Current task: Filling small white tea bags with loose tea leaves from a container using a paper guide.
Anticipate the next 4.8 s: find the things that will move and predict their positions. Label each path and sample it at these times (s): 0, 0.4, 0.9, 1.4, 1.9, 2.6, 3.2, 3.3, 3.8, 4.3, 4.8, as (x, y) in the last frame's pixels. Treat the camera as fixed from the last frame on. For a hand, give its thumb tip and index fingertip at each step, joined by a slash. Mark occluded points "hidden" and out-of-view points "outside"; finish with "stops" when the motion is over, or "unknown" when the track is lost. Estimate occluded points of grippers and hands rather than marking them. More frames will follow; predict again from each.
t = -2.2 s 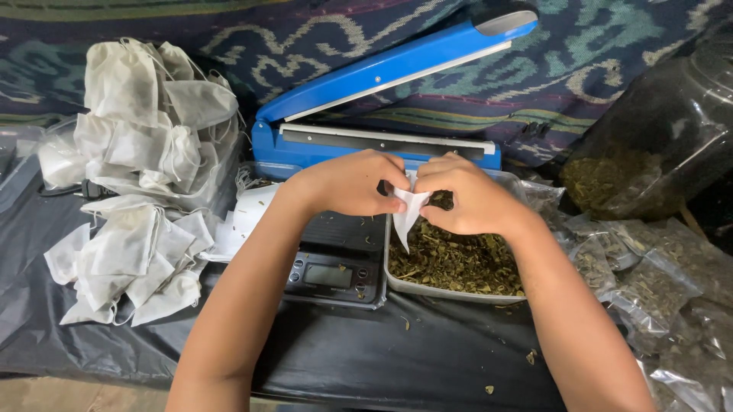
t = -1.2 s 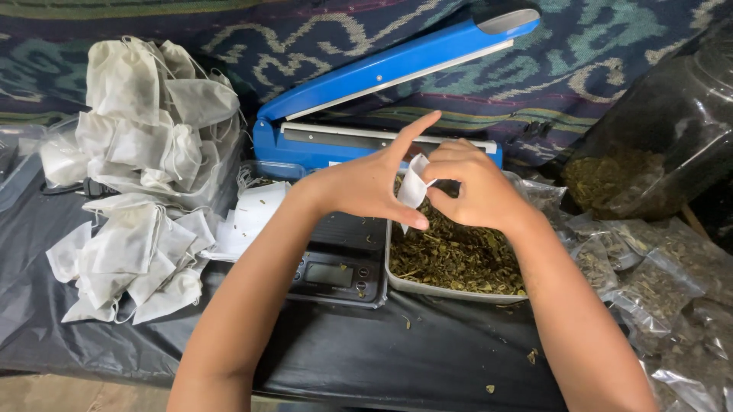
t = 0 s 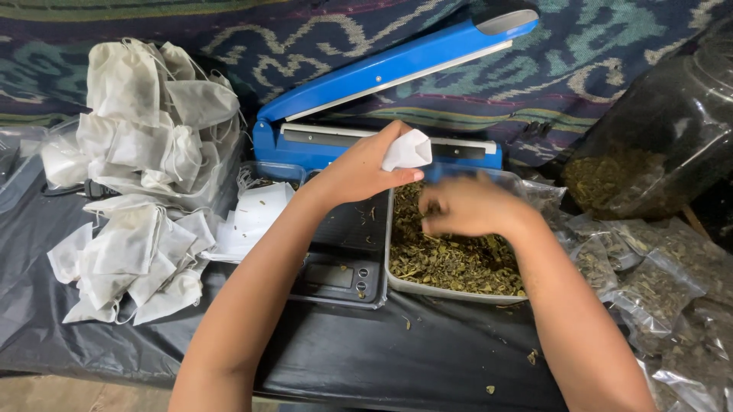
white drawstring tea bag: (407, 153) (408, 159) (405, 163) (428, 183) (430, 185) (436, 188) (415, 144) (412, 145) (412, 146) (417, 164) (434, 186)
pinch of tea leaves: hidden hidden (445, 194) (464, 163) (470, 159) (464, 167) hidden hidden hidden hidden hidden
left hand: (421, 174)/(413, 146) (421, 179)/(417, 153) (420, 186)/(419, 155) (440, 212)/(439, 180) (444, 212)/(439, 182) (449, 215)/(447, 186) (439, 180)/(426, 148) (436, 171)/(423, 138) (434, 173)/(431, 141) (428, 191)/(428, 163) (443, 213)/(444, 185)
right hand: (429, 228)/(426, 210) (442, 268)/(428, 247) (438, 209)/(425, 196) (454, 177)/(446, 157) (463, 174)/(452, 151) (459, 181)/(446, 162) (468, 194)/(463, 176) (455, 209)/(454, 187) (438, 275)/(423, 249) (461, 192)/(444, 176) (464, 193)/(450, 170)

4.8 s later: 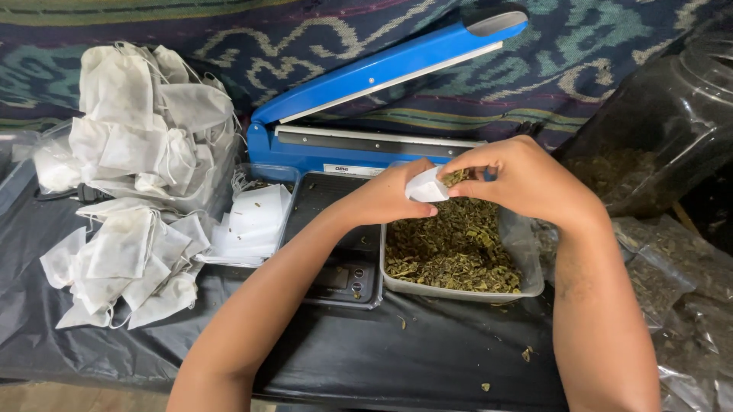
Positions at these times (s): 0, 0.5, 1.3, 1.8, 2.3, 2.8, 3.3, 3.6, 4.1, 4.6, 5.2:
white drawstring tea bag: (426, 187) (427, 185) (419, 184) (429, 174) (427, 177) (428, 183) (426, 178) (409, 156) (414, 162) (415, 180) (427, 188)
left hand: (436, 214)/(437, 186) (438, 212)/(438, 187) (444, 202)/(457, 190) (440, 213)/(457, 195) (442, 206)/(452, 176) (434, 217)/(454, 186) (441, 203)/(447, 172) (430, 182)/(425, 153) (431, 183)/(426, 163) (426, 206)/(425, 183) (438, 216)/(437, 195)
right hand: (455, 194)/(441, 171) (461, 171)/(450, 161) (448, 168)/(439, 168) (451, 162)/(447, 157) (440, 172)/(449, 180) (441, 187)/(442, 189) (456, 175)/(450, 177) (459, 210)/(457, 191) (429, 275)/(412, 258) (463, 213)/(444, 212) (455, 184)/(443, 149)

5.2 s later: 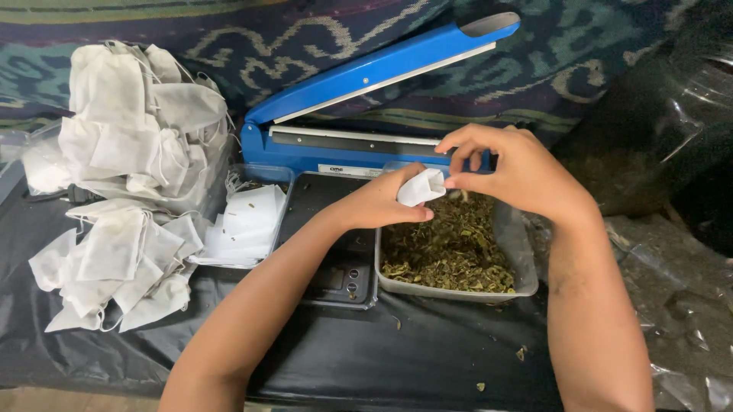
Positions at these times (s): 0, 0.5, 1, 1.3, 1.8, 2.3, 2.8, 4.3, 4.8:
white drawstring tea bag: (420, 188) (415, 178) (425, 184) (423, 182) (422, 182) (429, 184) (424, 181) (395, 150) (401, 158)
left hand: (432, 216)/(430, 195) (432, 207)/(441, 189) (431, 211)/(444, 194) (430, 212)/(444, 188) (435, 211)/(435, 202) (432, 198)/(436, 192) (430, 196)/(435, 188) (419, 172)/(409, 140) (423, 179)/(416, 148)
right hand: (448, 184)/(436, 149) (438, 187)/(438, 179) (431, 178)/(441, 172) (428, 202)/(440, 179) (426, 198)/(428, 176) (433, 188)/(444, 173) (427, 175)/(433, 176) (428, 232)/(420, 208) (428, 275)/(425, 258)

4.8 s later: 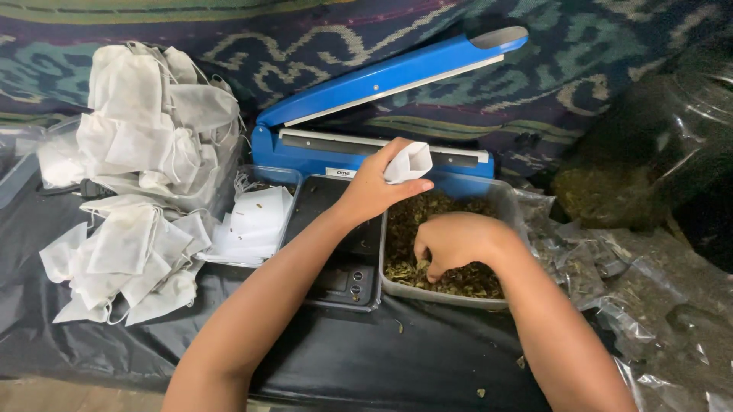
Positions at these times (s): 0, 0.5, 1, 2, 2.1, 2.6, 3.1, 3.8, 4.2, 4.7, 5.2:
white drawstring tea bag: (408, 164) (425, 189) (422, 184) (428, 196) (420, 190) (356, 186) (350, 219) (360, 198) (391, 189) (397, 191) (377, 187)
pinch of tea leaves: (424, 268) (465, 173) hidden hidden hidden hidden hidden hidden hidden hidden hidden
left hand: (429, 185)/(423, 155) (440, 212)/(435, 191) (440, 206)/(440, 191) (434, 196)/(440, 198) (425, 190)/(425, 193) (349, 204)/(347, 184) (351, 233)/(347, 212) (347, 186)/(345, 190) (385, 161)/(389, 165) (405, 167)/(402, 168) (397, 173)/(393, 176)
right hand: (431, 280)/(428, 263) (455, 188)/(449, 168) (455, 192)/(448, 178) (444, 183)/(448, 187) (446, 182)/(446, 183) (443, 185)/(441, 177) (430, 222)/(428, 208) (421, 226)/(421, 219) (403, 192)/(410, 168) (413, 175)/(422, 182) (436, 162)/(455, 186)

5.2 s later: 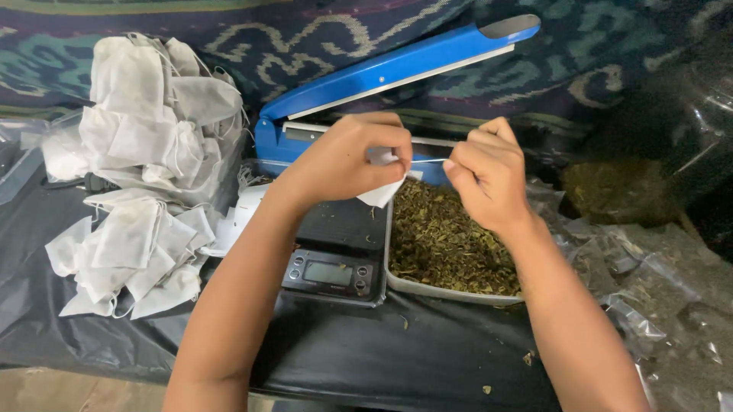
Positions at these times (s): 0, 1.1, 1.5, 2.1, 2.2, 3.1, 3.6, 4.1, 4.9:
white drawstring tea bag: (383, 183) (118, 87) (57, 81) (96, 73) (94, 71) (91, 86) stops
left hand: (403, 169)/(399, 172) (70, 60)/(79, 55) (24, 52)/(32, 59) (83, 94)/(58, 52) (88, 86)/(71, 60) (223, 122)/(237, 128) (264, 216)/(253, 196) (287, 180)/(273, 170) (278, 168)/(261, 162)
right hand: (444, 157)/(463, 182) (426, 174)/(435, 187) (425, 173)/(433, 187) (424, 175)/(434, 189) (423, 175)/(434, 191) (424, 176)/(437, 192) (425, 175)/(438, 186) (425, 176)/(435, 188) (426, 177)/(433, 188)

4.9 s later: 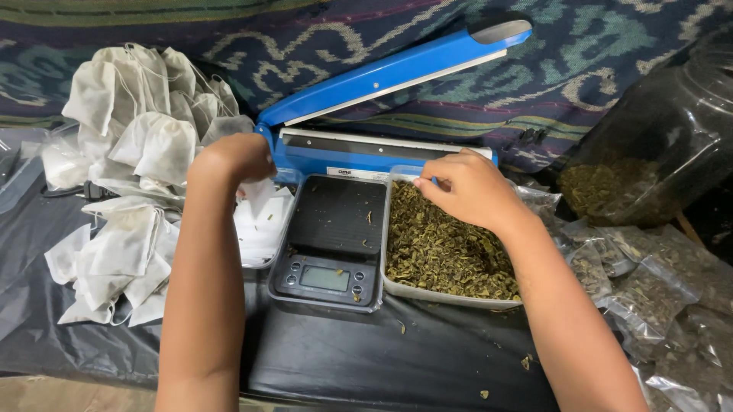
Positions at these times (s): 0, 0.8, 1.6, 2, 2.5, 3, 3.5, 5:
white drawstring tea bag: (258, 196) (283, 196) (275, 202) (274, 203) (270, 202) (270, 201) (313, 183) (414, 173)
left hand: (276, 173)/(258, 168) (297, 169)/(306, 154) (298, 176)/(303, 149) (297, 176)/(300, 147) (294, 176)/(297, 153) (296, 177)/(298, 153) (332, 156)/(339, 141) (414, 158)/(415, 139)
right hand: (422, 181)/(429, 192) (423, 182)/(427, 196) (420, 187)/(428, 200) (419, 186)/(428, 200) (423, 188)/(427, 201) (423, 188)/(428, 201) (422, 189)/(429, 200) (422, 174)/(427, 173)

